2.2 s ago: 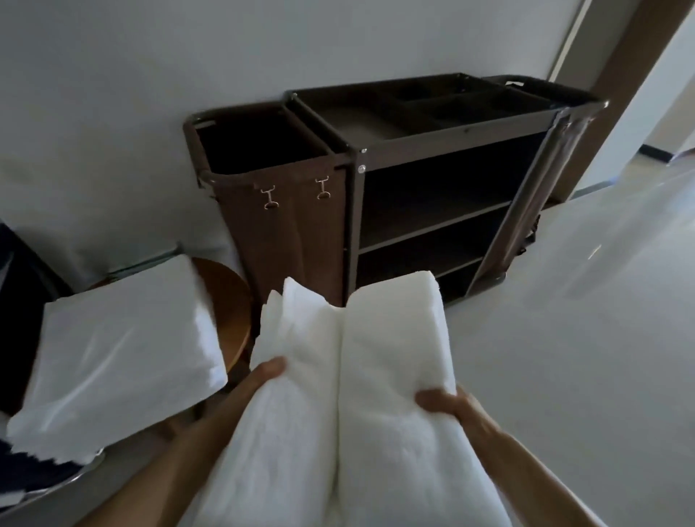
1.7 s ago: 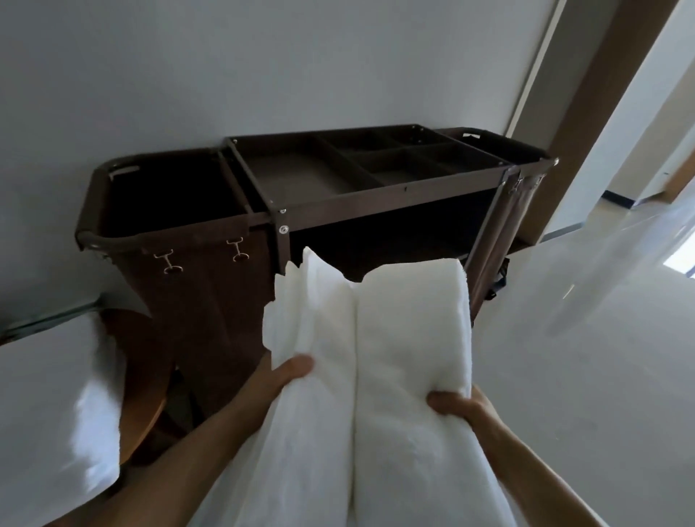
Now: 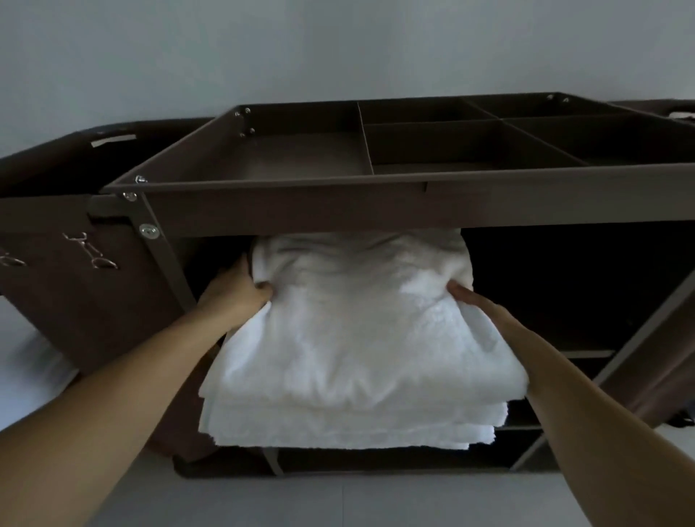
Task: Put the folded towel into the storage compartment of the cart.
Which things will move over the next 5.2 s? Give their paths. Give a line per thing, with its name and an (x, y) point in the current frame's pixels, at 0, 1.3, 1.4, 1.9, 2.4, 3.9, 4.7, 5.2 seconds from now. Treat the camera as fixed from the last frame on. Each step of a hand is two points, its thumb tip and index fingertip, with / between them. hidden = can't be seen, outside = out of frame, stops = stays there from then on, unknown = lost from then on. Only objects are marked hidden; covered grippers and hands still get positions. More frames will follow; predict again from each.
stack of folded white towels: (362, 331) (339, 310) (338, 309) (334, 293) (329, 287) (324, 287) (320, 303) (320, 303)
left hand: (277, 284)/(250, 254) (323, 360)/(331, 294) (319, 409)/(345, 337) (296, 343)/(330, 292) (279, 354)/(300, 271) (317, 265)/(308, 236) (157, 382)/(151, 325) outside
right hand: (445, 286)/(438, 302) (427, 276)/(421, 292) (444, 267)/(418, 293) (413, 269)/(423, 278) (413, 248)/(421, 269) (344, 269)/(360, 234) (250, 346)/(293, 289) outside

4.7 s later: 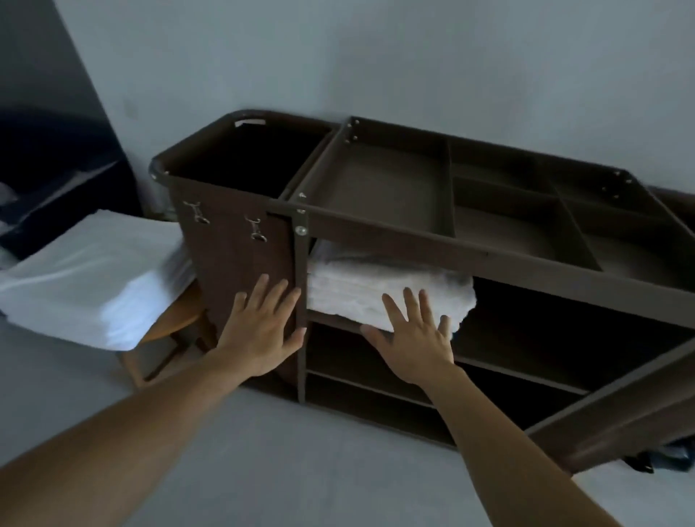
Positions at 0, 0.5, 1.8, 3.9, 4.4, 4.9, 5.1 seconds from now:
stack of folded white towels: (100, 277) (100, 277) (100, 277) hidden hidden (96, 295) (80, 281)
left hand: (303, 328)/(294, 290) (26, 315)/(9, 280) (81, 277)/(100, 263) unknown
right hand: (365, 325)/(385, 293) (78, 307)/(118, 271) (95, 277)/(117, 261) unknown

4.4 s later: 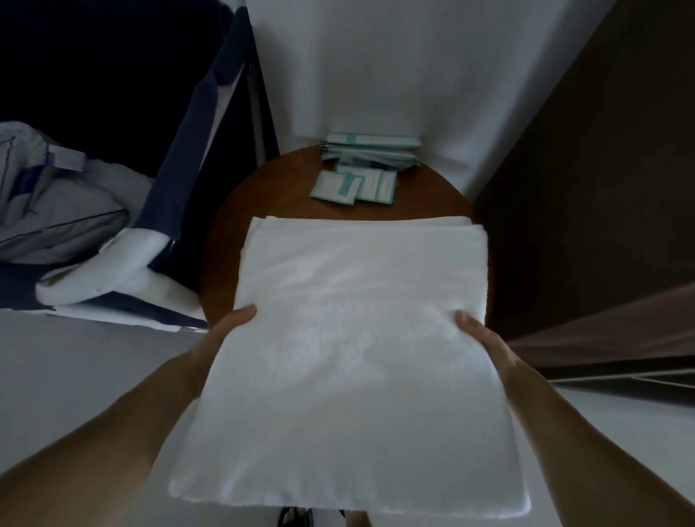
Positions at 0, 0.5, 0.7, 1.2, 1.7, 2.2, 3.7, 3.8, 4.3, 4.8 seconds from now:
stack of folded white towels: hidden (352, 344) (373, 355) outside hidden hidden outside outside outside outside

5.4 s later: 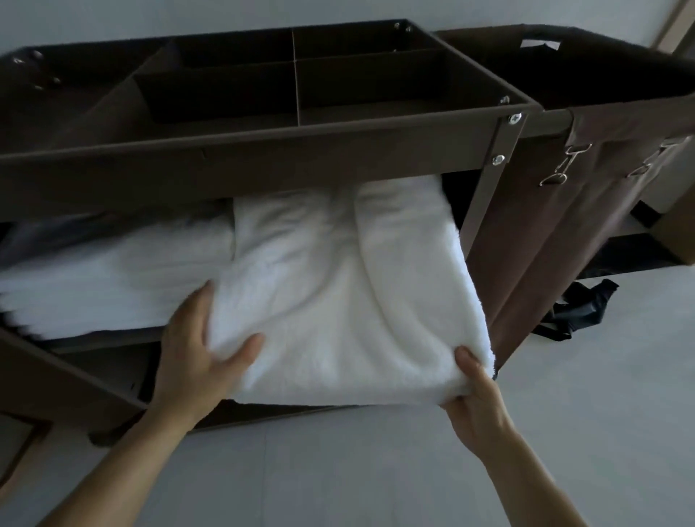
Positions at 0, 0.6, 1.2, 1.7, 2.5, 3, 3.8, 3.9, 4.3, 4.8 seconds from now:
stack of folded white towels: (350, 296) (351, 298) (351, 299) (349, 299) (352, 298) (353, 260) (352, 248) (348, 251) (342, 254) (343, 239)
left hand: (263, 336)/(225, 286) (229, 343)/(261, 339) (228, 337)/(258, 335) (220, 339)/(257, 337) (256, 343)/(272, 330) (312, 236)/(310, 251) (324, 270)/(314, 207) (319, 288)/(317, 212) (283, 341)/(289, 243) (291, 309)/(282, 240)
right hand: (451, 351)/(439, 331) (452, 347)/(438, 324) (456, 349)/(437, 323) (455, 346)/(439, 322) (451, 352)/(441, 322) (399, 260)/(422, 228) (362, 265)/(406, 211) (357, 266)/(380, 216) (358, 296)/(390, 229) (404, 276)/(410, 228)

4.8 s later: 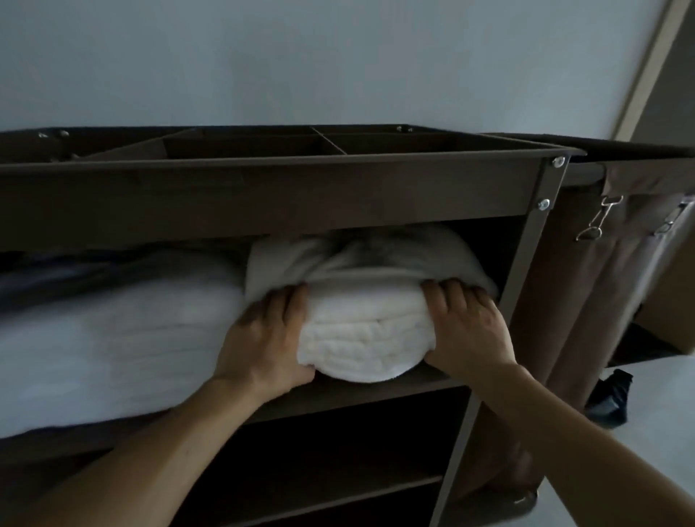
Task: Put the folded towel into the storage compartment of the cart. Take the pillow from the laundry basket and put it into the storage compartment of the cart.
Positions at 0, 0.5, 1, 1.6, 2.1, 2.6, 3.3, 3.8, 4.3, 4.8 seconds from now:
stack of folded white towels: (367, 304) (373, 312) (364, 316) (357, 317) (359, 318) (374, 314) (344, 304) (344, 304) hidden hidden
left hand: (303, 393)/(296, 306) (300, 418)/(295, 348) (294, 318)/(257, 251) (343, 261)/(335, 240) (319, 286)/(287, 256) (217, 302)/(196, 271) outside unknown
right hand: (436, 351)/(438, 293) (435, 373)/(439, 310) (384, 275)/(398, 245) (342, 277)/(353, 240) (365, 276)/(389, 246) (241, 303)/(254, 267) outside unknown

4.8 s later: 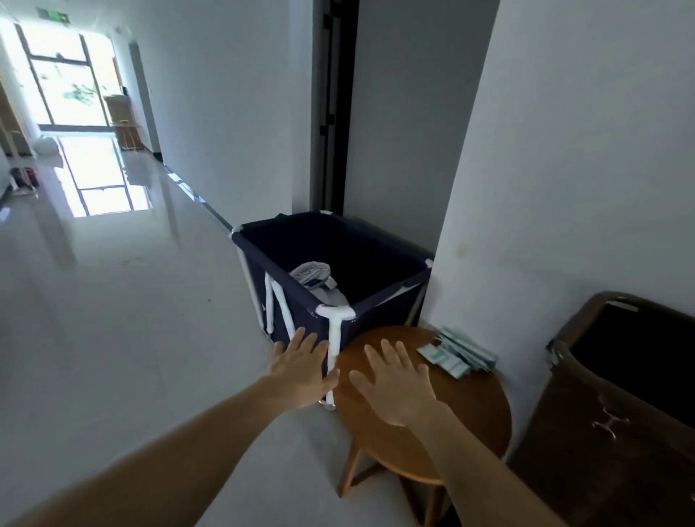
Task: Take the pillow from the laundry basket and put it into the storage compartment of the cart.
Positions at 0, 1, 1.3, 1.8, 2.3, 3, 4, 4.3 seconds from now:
plain white pillow: (335, 297) (335, 297) (335, 297) (335, 297) (335, 297) (335, 297) (335, 297) (328, 313)
left hand: (336, 366)/(325, 335) (284, 246)/(279, 234) (291, 239)/(288, 229) (309, 232)/(308, 225) (308, 256)/(310, 252) (310, 280)/(309, 277) (313, 294)/(310, 288) (314, 293)/(315, 287)
right hand: (354, 367)/(367, 340) (287, 257)/(297, 251) (293, 245)/(303, 242) (312, 232)/(322, 233) (309, 259)/(321, 264) (296, 286)/(303, 283) (331, 297)/(329, 297) (331, 316)/(340, 343)

